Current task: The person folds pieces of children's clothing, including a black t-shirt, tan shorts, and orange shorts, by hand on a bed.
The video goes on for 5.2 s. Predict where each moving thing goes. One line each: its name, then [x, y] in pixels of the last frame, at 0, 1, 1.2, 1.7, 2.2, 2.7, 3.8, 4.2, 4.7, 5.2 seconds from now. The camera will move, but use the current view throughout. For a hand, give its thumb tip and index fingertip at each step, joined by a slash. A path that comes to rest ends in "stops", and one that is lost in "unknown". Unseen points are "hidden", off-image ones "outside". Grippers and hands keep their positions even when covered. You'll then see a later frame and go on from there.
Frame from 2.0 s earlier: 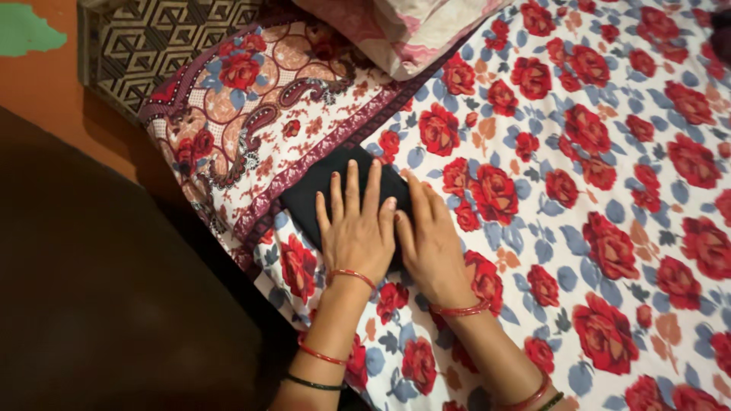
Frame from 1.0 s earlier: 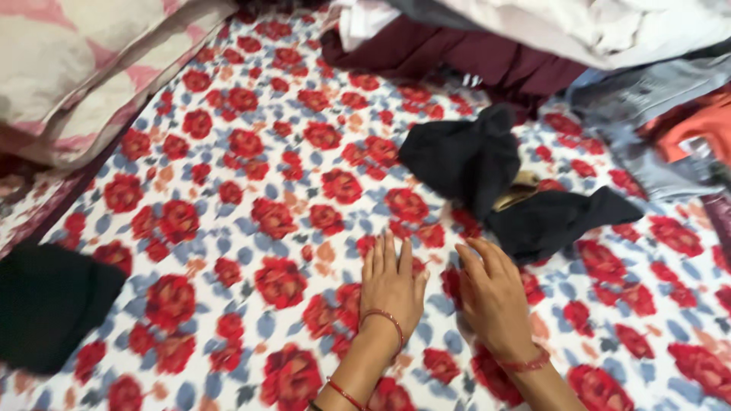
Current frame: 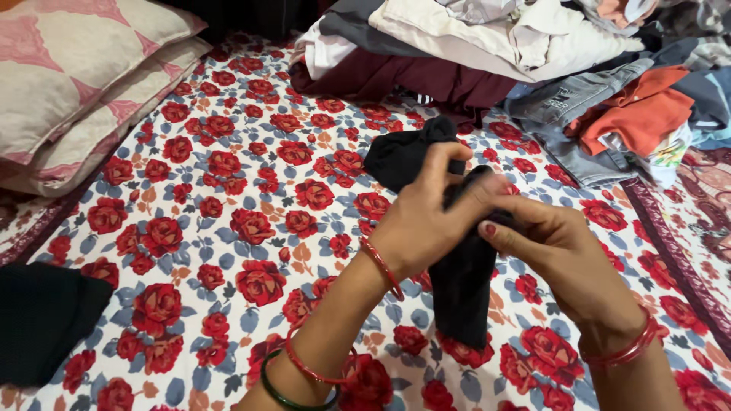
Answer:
black shorts with white print: [466, 268] [372, 287] [371, 295] [352, 323] [366, 319] [347, 288] [333, 295] stops
left hand: [473, 175]/[460, 157] [276, 298]/[277, 263] [283, 291]/[278, 260] [261, 270]/[256, 247] [282, 237]/[277, 230] [323, 271]/[325, 238] [317, 321]/[315, 286] [318, 298]/[318, 266] [285, 249]/[277, 221] [257, 252]/[249, 246]
right hand: [494, 234]/[479, 208] [328, 312]/[328, 277] [411, 283]/[431, 272] [427, 281]/[437, 274] [388, 256]/[396, 228] [326, 247]/[321, 222] [347, 363]/[351, 320] [327, 307]/[327, 278] [346, 232]/[359, 204] [393, 218]/[394, 203]

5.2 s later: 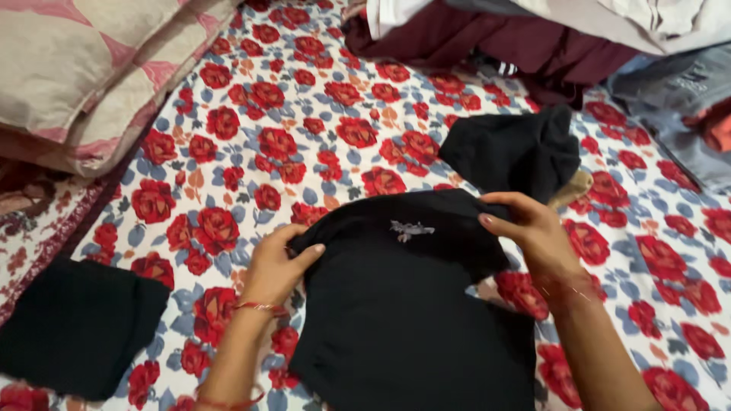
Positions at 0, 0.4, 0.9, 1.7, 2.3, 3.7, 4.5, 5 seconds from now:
black shorts with white print: [409, 303] [421, 367] [426, 369] [412, 290] [415, 290] [396, 292] [466, 291] [455, 295]
left hand: [320, 249]/[310, 239] [280, 371]/[304, 356] [349, 327]/[342, 305] [347, 296]/[351, 272] [333, 288]/[347, 270] [333, 283]/[300, 243] [485, 289]/[490, 266] [480, 310]/[469, 264]
right hand: [484, 223]/[483, 203] outside/[541, 410] [497, 322]/[525, 315] [484, 361]/[482, 315] [501, 367]/[500, 351] [420, 287]/[433, 250] [439, 335]/[450, 295] [498, 290]/[492, 254]

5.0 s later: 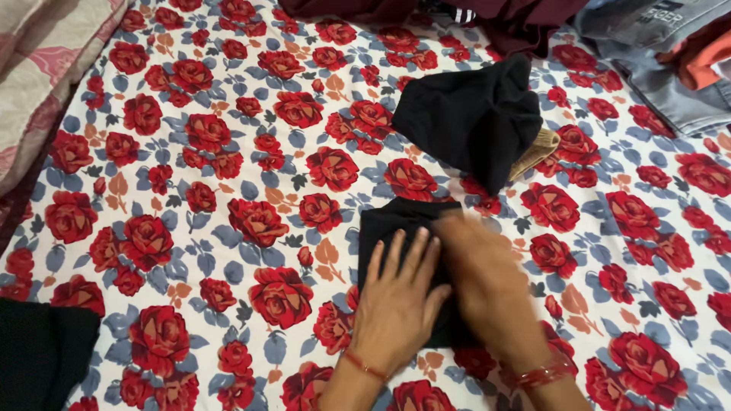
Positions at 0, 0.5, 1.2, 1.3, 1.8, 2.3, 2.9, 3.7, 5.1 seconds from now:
black shorts with white print: [417, 268] [417, 268] [417, 268] [417, 268] [383, 284] [55, 359] [20, 342] [14, 348] [14, 348]
plain black shorts: [471, 118] [471, 118] [471, 118] [471, 118] [471, 118] [471, 118] [471, 118] [471, 118] [404, 243]
left hand: [443, 287]/[428, 240] [428, 385]/[432, 327] [415, 250]/[404, 212] [409, 252]/[388, 214] [344, 254]/[345, 236] outside outside [194, 266]/[174, 243] [304, 215]/[282, 192]
right hand: [460, 264]/[450, 227] [381, 215]/[380, 178] [420, 296]/[422, 250] [437, 283]/[451, 247] [408, 275]/[407, 248] [19, 328]/[32, 265] outside [266, 280]/[259, 252] [572, 195]/[560, 166]

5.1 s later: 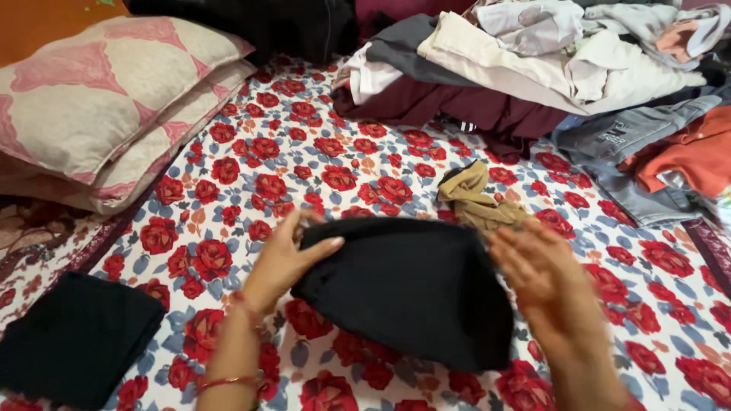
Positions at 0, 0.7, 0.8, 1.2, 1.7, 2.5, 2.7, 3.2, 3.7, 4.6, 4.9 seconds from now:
plain black shorts: [409, 288] [371, 303] [368, 307] [403, 160] [366, 301] [361, 276] [361, 276] [365, 285] [377, 343] [384, 344] [372, 345]
left hand: [336, 245]/[321, 229] [293, 265]/[286, 243] [302, 277]/[294, 259] [295, 137]/[302, 117] [238, 346]/[263, 347] [339, 259]/[337, 237] [330, 246]/[319, 221] [299, 250]/[290, 239] [272, 371]/[272, 357] [313, 312]/[305, 283] [288, 326]/[253, 315]
right hand: [529, 241]/[526, 226] [398, 287]/[401, 244] [386, 292]/[382, 243] [530, 148]/[515, 128] [483, 407]/[444, 373] [360, 256]/[352, 235] [383, 218]/[385, 190] [421, 220]/[426, 188] [490, 397]/[478, 379] [437, 293]/[455, 265] [340, 340]/[346, 302]

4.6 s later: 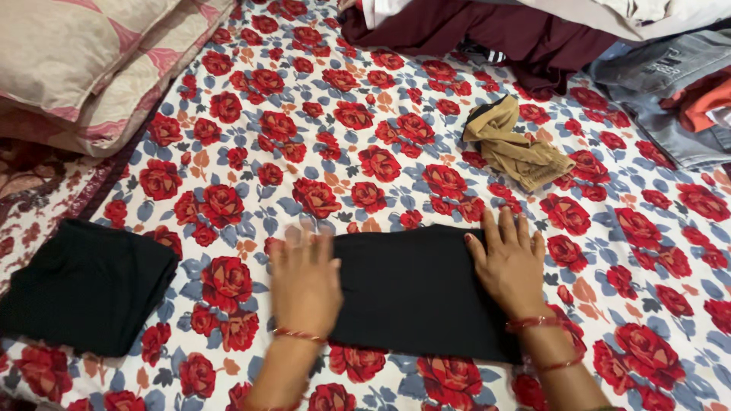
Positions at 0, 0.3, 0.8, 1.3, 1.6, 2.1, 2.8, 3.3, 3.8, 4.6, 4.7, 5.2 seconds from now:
plain black shorts: [417, 291] [404, 292] [449, 292] [454, 288] [454, 288] [454, 288] [454, 288] [441, 282] [180, 288] [69, 280] [82, 279] [82, 279]
left hand: [341, 261]/[330, 231] [316, 276]/[277, 264] [421, 274]/[423, 241] [477, 307]/[461, 259] [472, 397]/[459, 333] [452, 286]/[448, 250] [448, 321]/[422, 276] [396, 242]/[397, 241] [67, 285]/[63, 266] outside [16, 261]/outside [97, 236]/[60, 212]
right hand: [470, 238]/[489, 209] [372, 289]/[376, 250] [425, 322]/[421, 291] [510, 280]/[512, 246] [415, 278]/[411, 240] [456, 289]/[461, 253] [483, 319]/[501, 278] [491, 278]/[479, 269] [205, 257]/[210, 228] [51, 241]/[13, 207] [66, 244]/[10, 222] [106, 236]/[83, 206]

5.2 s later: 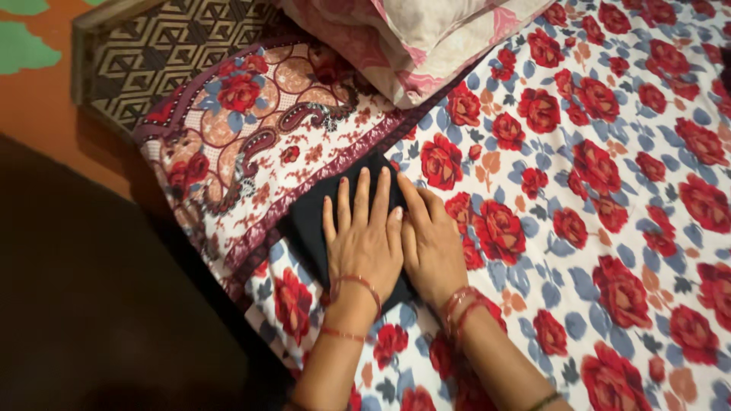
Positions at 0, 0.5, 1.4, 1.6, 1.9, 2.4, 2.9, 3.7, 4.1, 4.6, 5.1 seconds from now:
tan shorts: outside outside outside outside outside outside outside [667, 385] [597, 360] [558, 360] [604, 362]
left hand: [396, 212]/[382, 169] [416, 322]/[387, 275] outside outside outside outside unknown
right hand: [404, 217]/[404, 177] [430, 304]/[457, 259] outside outside outside outside outside outside outside [722, 336]/outside [718, 271]/outside

